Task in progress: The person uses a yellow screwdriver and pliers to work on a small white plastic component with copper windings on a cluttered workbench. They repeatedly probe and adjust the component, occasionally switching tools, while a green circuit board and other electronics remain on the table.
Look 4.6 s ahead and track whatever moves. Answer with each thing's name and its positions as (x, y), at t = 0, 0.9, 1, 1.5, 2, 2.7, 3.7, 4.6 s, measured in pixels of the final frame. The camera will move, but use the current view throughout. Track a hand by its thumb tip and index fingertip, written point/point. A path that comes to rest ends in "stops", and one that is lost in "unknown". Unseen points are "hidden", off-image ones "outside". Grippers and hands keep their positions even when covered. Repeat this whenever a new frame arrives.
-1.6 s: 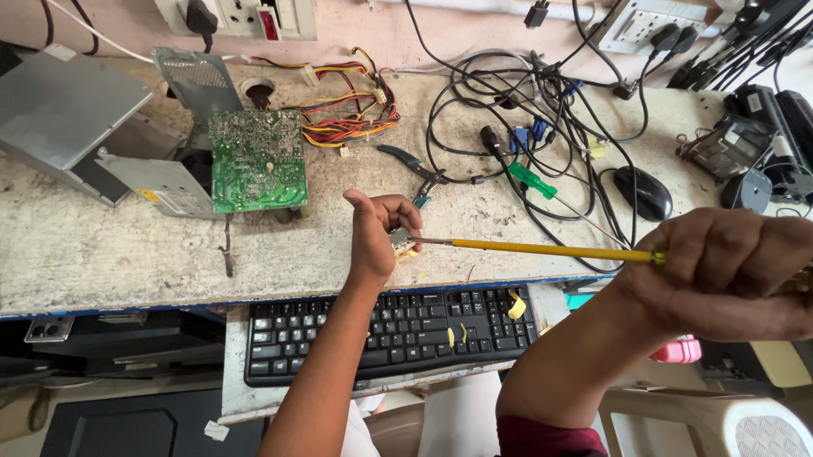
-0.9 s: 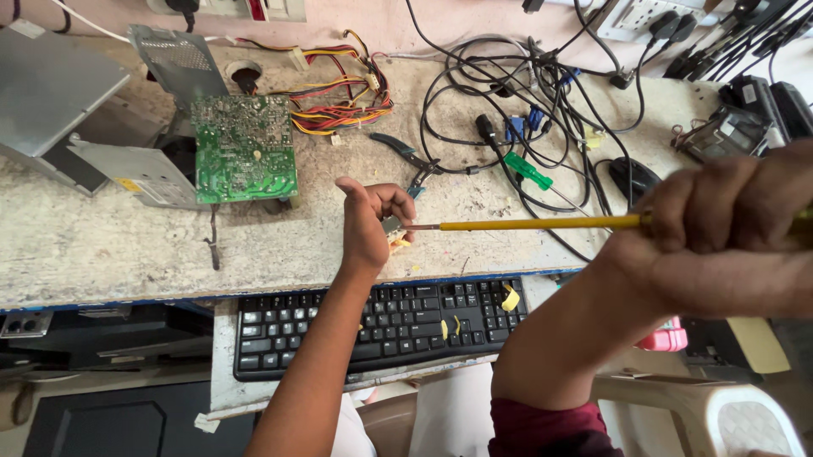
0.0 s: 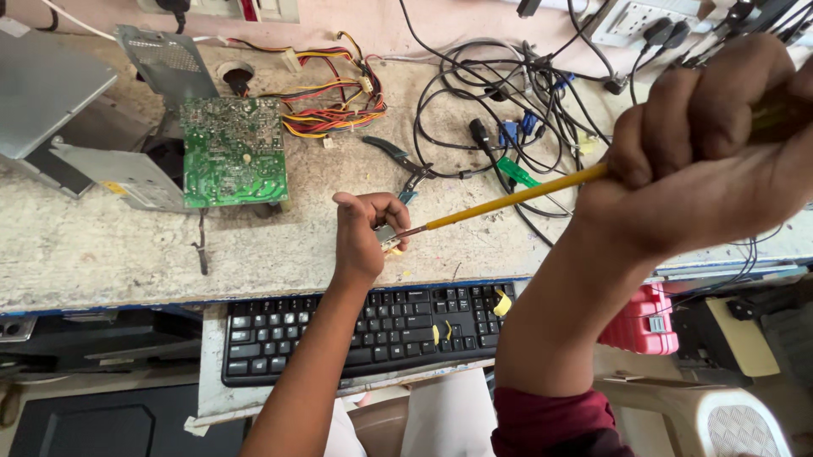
yellow screwdriver: (584, 175) (473, 121) (465, 109) (468, 100) (466, 95) (480, 103) (485, 107) (440, 121)
green screwdriver: (533, 185) (533, 185) (533, 185) (533, 185) (578, 133) outside hidden (553, 160)
left hand: (336, 201)/(401, 229) (404, 215)/(419, 201) (403, 212)/(411, 229) (407, 208)/(407, 230) (405, 205)/(403, 231) (411, 207)/(407, 231) (411, 207)/(403, 235) (356, 182)/(402, 223)
right hand: outside/(750, 107) outside/(542, 0) outside (531, 186)/(557, 177) outside outside (768, 23)/(755, 33) (551, 122)/(557, 97)

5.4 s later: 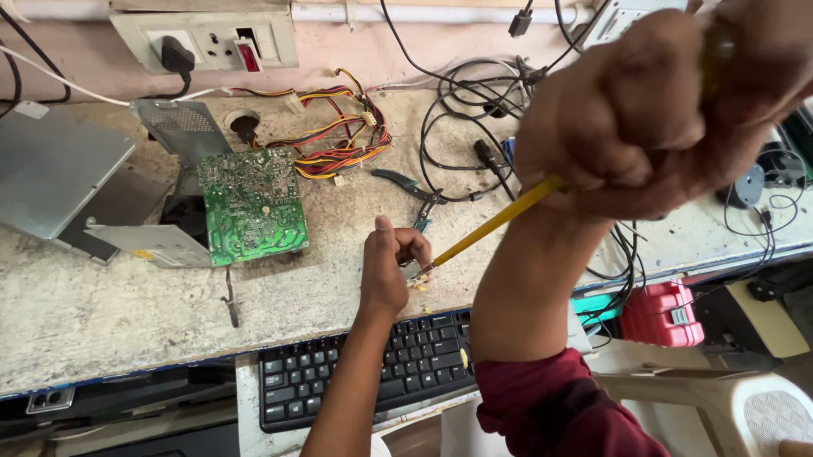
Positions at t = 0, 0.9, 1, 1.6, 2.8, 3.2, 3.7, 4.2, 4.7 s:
yellow screwdriver: (544, 189) (626, 267) (631, 269) (614, 251) (567, 219) (634, 208) (538, 171) (442, 161) (385, 167)
left hand: (375, 221)/(426, 263) (390, 253)/(387, 244) (418, 279)/(385, 258) (399, 285)/(402, 251) (429, 308)/(410, 268) (420, 313)/(414, 267) (425, 313)/(406, 269) stops
right hand: (697, 104)/(714, 83) outside/(710, 233) outside/(700, 238) (794, 204)/(698, 201) (765, 144)/(707, 116) outside (779, 36)/outside outside/(487, 3) outside/(371, 64)

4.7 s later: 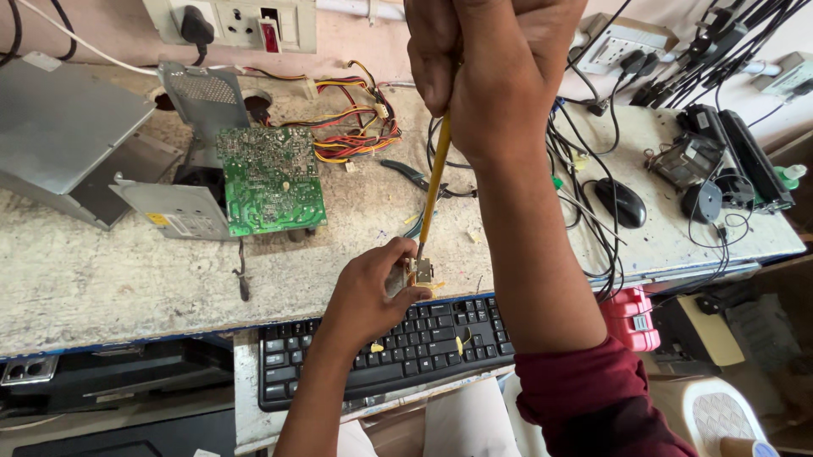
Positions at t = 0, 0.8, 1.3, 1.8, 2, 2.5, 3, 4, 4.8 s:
yellow screwdriver: (443, 140) (487, 300) (432, 280) (449, 266) (461, 267) (661, 193) (569, 162) (564, 153) (538, 141)
small white transformer with copper windings: (420, 273) (419, 271) (419, 269) (421, 271) (422, 273) (420, 275) (435, 287) (430, 288) hidden
left hand: (433, 294)/(412, 252) (429, 292)/(411, 253) (433, 289)/(409, 248) (429, 286)/(416, 246) (447, 276)/(401, 248) (411, 253)/(415, 231) (432, 249)/(440, 251) (435, 246)/(445, 240) (453, 238)/(457, 241)
right hand: outside/(442, 44) (607, 194)/(560, 134) (311, 55)/(312, 72) (348, 35)/(351, 59) (411, 29)/(392, 58) outside (663, 8)/(527, 34) (701, 36)/(639, 56) (677, 36)/(661, 32)

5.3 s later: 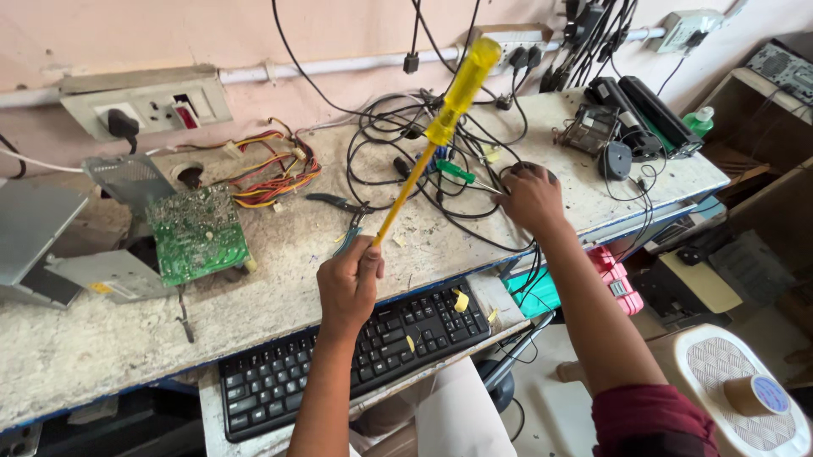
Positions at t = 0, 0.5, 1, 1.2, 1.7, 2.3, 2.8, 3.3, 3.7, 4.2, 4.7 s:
yellow screwdriver: (428, 152) (436, 159) (432, 156) (434, 157) (439, 160) (433, 160) (365, 164) (411, 163) (461, 189) (492, 227) (477, 267)
green screwdriver: (471, 179) (524, 106) (551, 77) (564, 64) (599, 28) (559, 73) (468, 178) stops
left hand: (375, 245)/(380, 255) (379, 246)/(376, 252) (378, 245)/(376, 254) (377, 247)/(376, 254) (377, 247)/(375, 256) (374, 249)/(374, 258) (354, 251)/(364, 268) (358, 262)/(360, 259) (299, 302)/(319, 252) (323, 320)/(345, 266) (316, 263)/(368, 272)
right hand: (490, 191)/(499, 182) (628, 91)/(605, 107) (629, 122)/(621, 123) (711, 87)/(677, 110) (692, 48)/(658, 98) (584, 134)/(575, 145) (471, 165)/(475, 144) (492, 48)/(430, 75) (559, 134)/(541, 120) (597, 178)/(580, 162) (570, 235)/(564, 234)

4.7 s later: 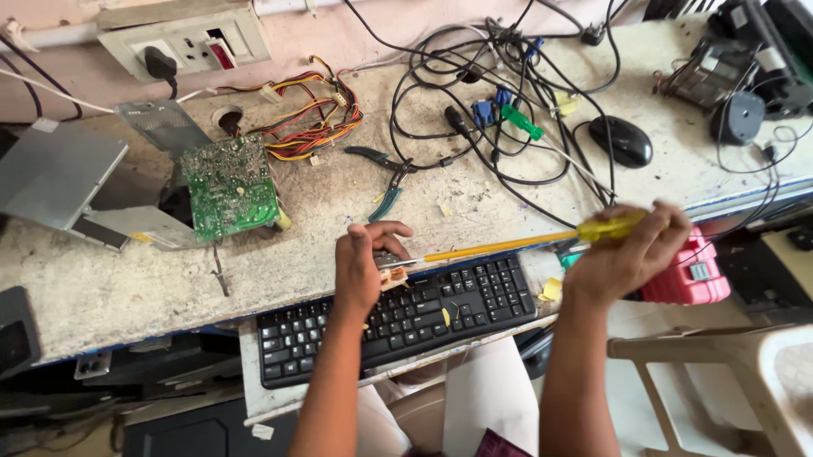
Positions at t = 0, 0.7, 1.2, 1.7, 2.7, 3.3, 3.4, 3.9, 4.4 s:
yellow screwdriver: (533, 241) (472, 254) (455, 272) (507, 276) (459, 310) (449, 305) (458, 304) (466, 314) (440, 301)
small white transformer with copper windings: (391, 272) (377, 246) (367, 243) (372, 243) (374, 243) (371, 237) (372, 243) (367, 242) (371, 220)
left hand: (350, 226)/(409, 236) (362, 168)/(384, 175) (369, 257)/(350, 212) (390, 260)/(375, 226) (396, 266)/(371, 227) (382, 253)/(367, 226) (359, 231)/(365, 226) (355, 214)/(354, 228) (357, 204)/(355, 214)
right hand: (662, 216)/(652, 212) (509, 311)/(505, 296) (496, 322)/(497, 303) (582, 319)/(572, 289) (515, 365)/(506, 341) (492, 365)/(484, 344) (507, 362)/(503, 340) (519, 369)/(510, 334) (485, 371)/(474, 327)

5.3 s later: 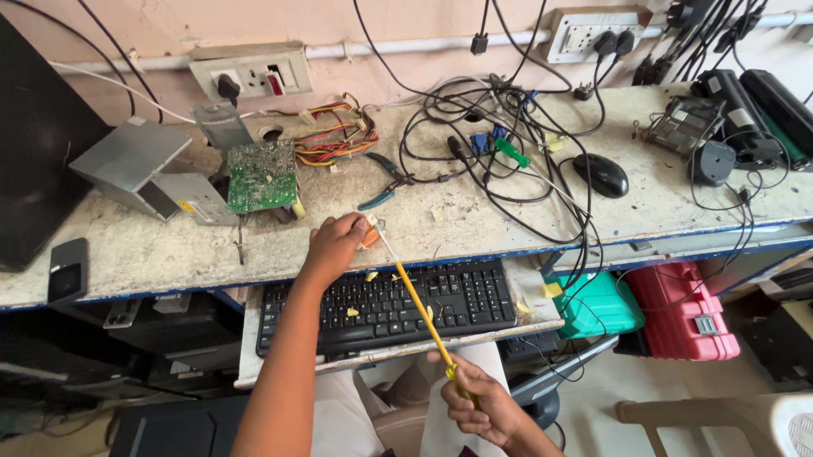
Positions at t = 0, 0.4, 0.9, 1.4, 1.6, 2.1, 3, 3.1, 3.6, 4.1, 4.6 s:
yellow screwdriver: (423, 312) (420, 312) (464, 249) (426, 193) stops
small white transformer with copper windings: (370, 231) (372, 234) (367, 246) (360, 329) (360, 329) (359, 270) (348, 194) (349, 194) (355, 199) (364, 201) (349, 204)
left hand: (369, 218)/(370, 214) (369, 212)/(374, 222) (344, 203)/(359, 211) (372, 223)/(368, 231) (335, 225)/(349, 229) (311, 228)/(347, 221) (344, 188)/(360, 183) (342, 184)/(365, 186) (373, 216)/(362, 184) (356, 225)/(380, 203) (330, 220)/(370, 199)
right hand: (461, 369)/(436, 359) (439, 372)/(441, 371) (490, 303)/(499, 292) (453, 218)/(464, 196) (393, 310)/(396, 284) (361, 287)/(373, 259) (363, 209)/(357, 185) (365, 205)/(358, 185) (381, 207)/(373, 191) (399, 191)/(389, 186) (365, 218)/(360, 193)

